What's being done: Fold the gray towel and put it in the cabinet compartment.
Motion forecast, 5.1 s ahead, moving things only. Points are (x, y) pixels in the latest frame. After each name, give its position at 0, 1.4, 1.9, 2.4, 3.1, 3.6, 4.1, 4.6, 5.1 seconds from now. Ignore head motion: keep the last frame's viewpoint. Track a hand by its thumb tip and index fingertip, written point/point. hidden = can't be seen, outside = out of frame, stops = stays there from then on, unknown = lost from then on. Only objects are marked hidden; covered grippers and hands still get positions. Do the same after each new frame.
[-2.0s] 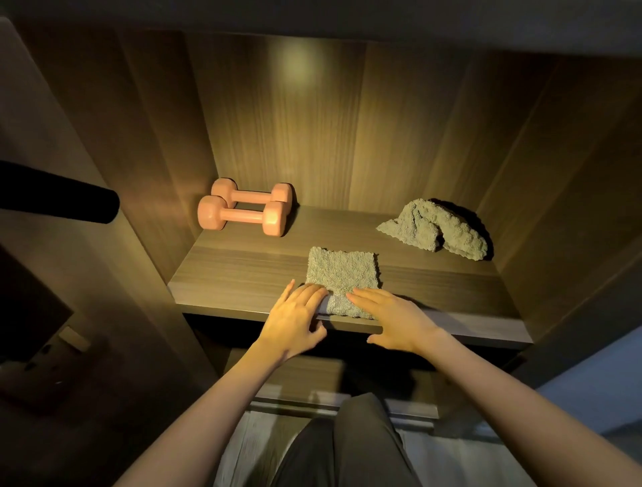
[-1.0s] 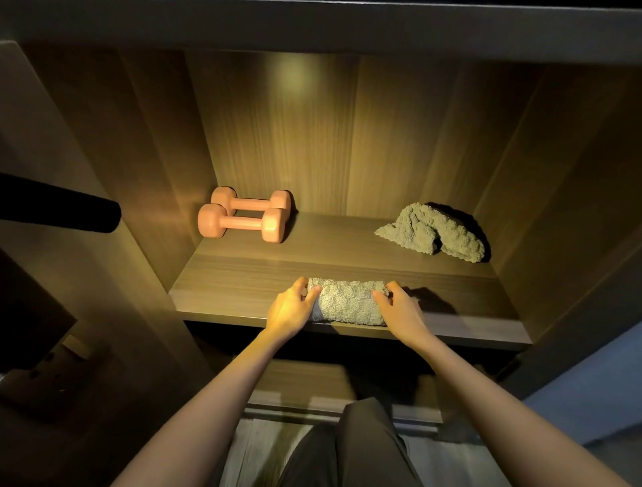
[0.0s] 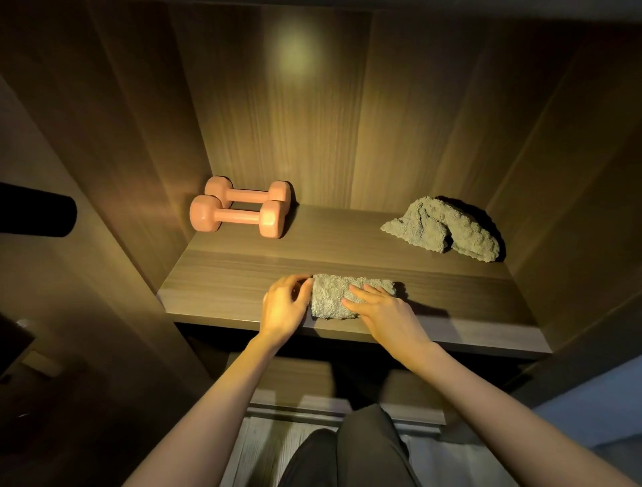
gray textured towel: (349, 296) (359, 211) (374, 213) stops
gray textured towel: (441, 227) (441, 227) (455, 235) (449, 271) outside outside (408, 410) (391, 286) (392, 288)
left hand: (312, 280)/(312, 280) (315, 279)/(318, 260) (315, 279)/(317, 261) (343, 302)/(338, 260) (409, 252)/(407, 259) (298, 248)/(303, 238) (295, 264)/(287, 278) (314, 208)/(315, 216) (304, 241)/(318, 238)
right hand: (360, 306)/(338, 291) (386, 220)/(376, 202) (429, 244)/(429, 234) (417, 282)/(416, 281) (399, 341)/(395, 299) (455, 360)/(456, 359) (485, 300)/(485, 296) (454, 229)/(451, 224) (457, 254)/(444, 249)

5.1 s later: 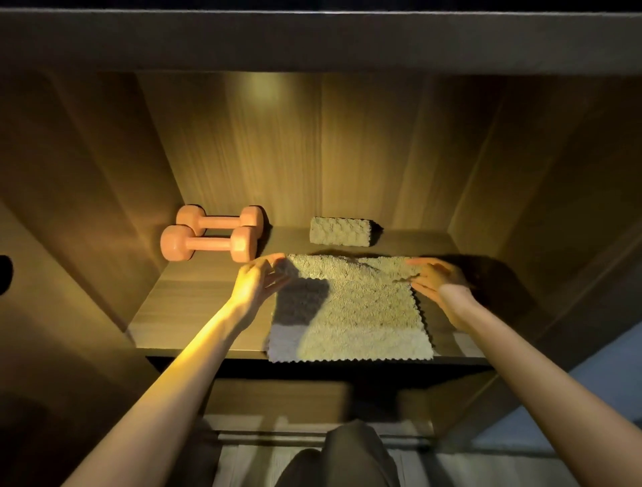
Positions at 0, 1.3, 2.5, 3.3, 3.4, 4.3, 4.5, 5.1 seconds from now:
gray textured towel: (349, 309) (345, 325) (329, 313) (326, 307) (325, 307) (328, 300) (328, 300) (330, 315)
left hand: (271, 266)/(285, 262) (306, 322)/(309, 316) (320, 395)/(317, 330) (298, 355)/(302, 334) (299, 347)/(298, 343) (302, 322)/(298, 314) (308, 329)/(322, 316) (303, 354)/(307, 335)
right hand: (419, 268)/(406, 265) (387, 339)/(379, 327) (353, 368)/(335, 330) (357, 354)/(342, 336) (358, 344)/(350, 341) (361, 320)/(349, 299) (370, 338)/(334, 315) (364, 347)/(354, 333)

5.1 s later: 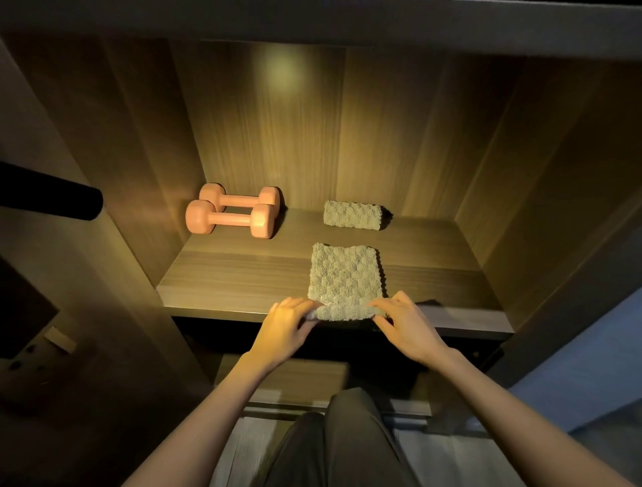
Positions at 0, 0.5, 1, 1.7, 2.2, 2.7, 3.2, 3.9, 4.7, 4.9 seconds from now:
gray textured towel: (345, 282) (347, 279) (346, 275) (347, 293) (344, 290) (347, 300) (354, 291) (351, 288) (354, 234) (354, 232)
left hand: (317, 319)/(321, 303) (319, 286)/(311, 296) (326, 298)/(336, 288) (324, 296)/(312, 308) (324, 292)/(330, 284) (325, 317)/(332, 292) (329, 274)/(316, 286) (339, 297)/(341, 273) (338, 236)/(343, 222) (339, 233)/(343, 220)
right hand: (374, 314)/(365, 303) (373, 285)/(384, 285) (377, 306)/(350, 282) (373, 298)/(372, 287) (374, 299)/(355, 280) (367, 319)/(355, 290) (372, 283)/(390, 274) (371, 293)/(356, 277) (376, 242)/(363, 227) (375, 240)/(363, 224)

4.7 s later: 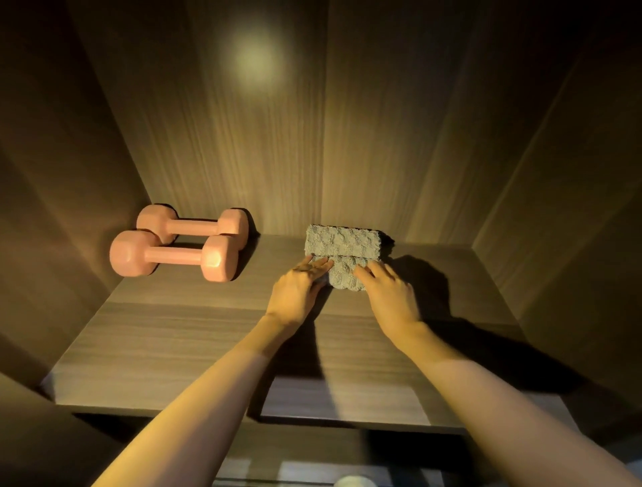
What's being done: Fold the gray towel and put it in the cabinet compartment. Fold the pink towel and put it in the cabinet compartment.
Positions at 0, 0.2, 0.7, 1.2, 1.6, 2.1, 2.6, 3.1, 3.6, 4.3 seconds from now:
left hand: (325, 276)/(331, 256) (325, 272)/(331, 253) (336, 283)/(335, 250) (332, 284)/(330, 252) (337, 305)/(328, 248) outside/(416, 424) outside outside unknown
right hand: (375, 285)/(357, 264) (374, 282)/(357, 259) (359, 283)/(363, 251) (362, 295)/(354, 254) (378, 315)/(379, 258) outside/(542, 460) outside unknown

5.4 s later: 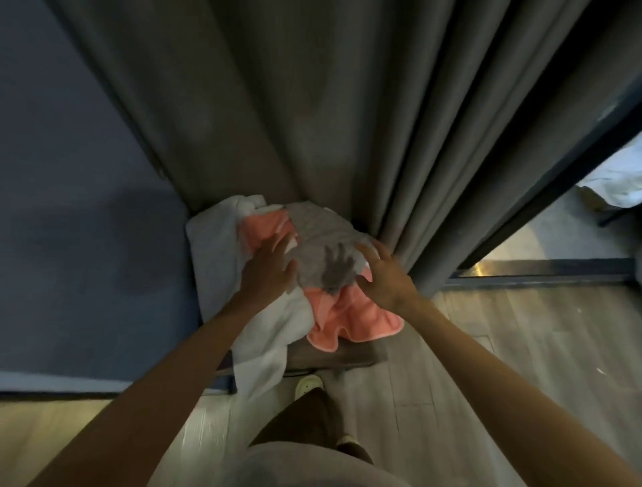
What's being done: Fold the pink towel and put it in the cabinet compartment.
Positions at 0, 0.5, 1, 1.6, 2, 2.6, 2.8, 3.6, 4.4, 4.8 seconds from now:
bunch of pink and gray towels: (323, 271) (320, 262) (326, 254) (338, 281) (227, 483) outside outside outside outside outside
left hand: (295, 258)/(289, 231) (287, 239)/(279, 216) (279, 222)/(277, 218) (255, 227)/(267, 215) (34, 448)/(27, 437) unknown
right hand: (357, 276)/(356, 240) (319, 253)/(319, 225) (347, 237)/(344, 230) (377, 239)/(371, 226) (239, 407)/(226, 396) outside outside outside outside outside

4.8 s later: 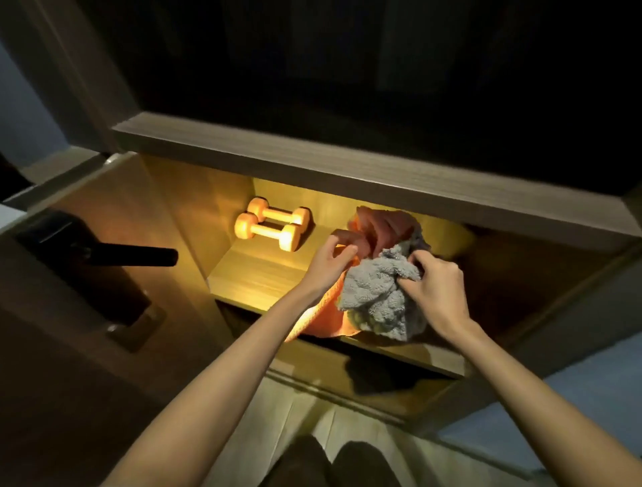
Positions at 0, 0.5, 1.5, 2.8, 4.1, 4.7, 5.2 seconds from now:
bunch of pink and gray towels: (373, 276) (347, 370) (403, 299) (422, 304) (372, 392) stops
gray textured towel: hidden hidden hidden hidden (283, 369) (327, 346) (351, 326)
left hand: (357, 247)/(360, 248) (353, 291)/(354, 294) (406, 245)/(408, 246) (394, 307)/(399, 293) (304, 316)/(304, 317) (315, 318)/(314, 311) (297, 288)/(294, 285)
right hand: (399, 281)/(409, 270) (400, 347)/(409, 346) (442, 289)/(455, 291) (443, 307)/(449, 285) (295, 349)/(308, 332) (349, 289)/(345, 285) (429, 288)/(429, 282)

